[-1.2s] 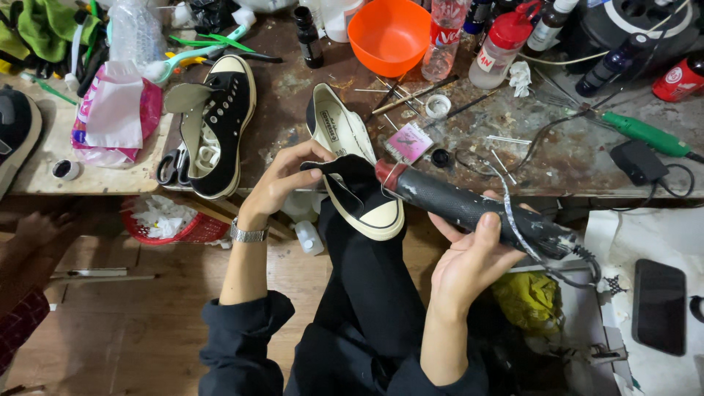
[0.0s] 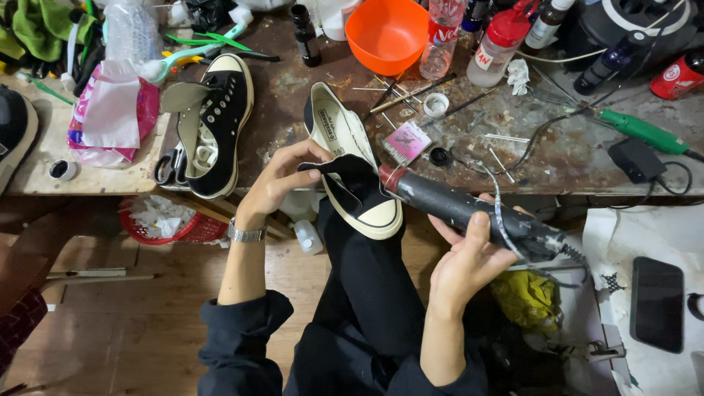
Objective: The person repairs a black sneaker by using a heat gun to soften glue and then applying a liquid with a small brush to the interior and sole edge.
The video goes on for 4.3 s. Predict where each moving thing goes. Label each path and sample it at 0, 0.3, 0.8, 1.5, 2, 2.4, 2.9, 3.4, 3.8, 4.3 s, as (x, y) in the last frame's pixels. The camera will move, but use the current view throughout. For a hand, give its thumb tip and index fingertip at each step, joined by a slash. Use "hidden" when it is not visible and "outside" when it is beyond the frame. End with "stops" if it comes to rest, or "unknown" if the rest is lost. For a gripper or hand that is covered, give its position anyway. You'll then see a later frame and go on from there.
black canvas sneaker with white toe cap: (351, 166) (351, 166) (351, 166) (350, 166) (350, 165) (349, 166) (346, 168) (345, 167) (344, 166) (336, 168)
left hand: (322, 171)/(332, 163) (323, 173)/(332, 164) (322, 172)/(333, 163) (322, 172)/(335, 162) (313, 173)/(332, 148) (256, 150)/(309, 120) (248, 151)/(306, 119) (245, 149)/(305, 117) (250, 153)/(305, 119) (260, 159)/(306, 119)

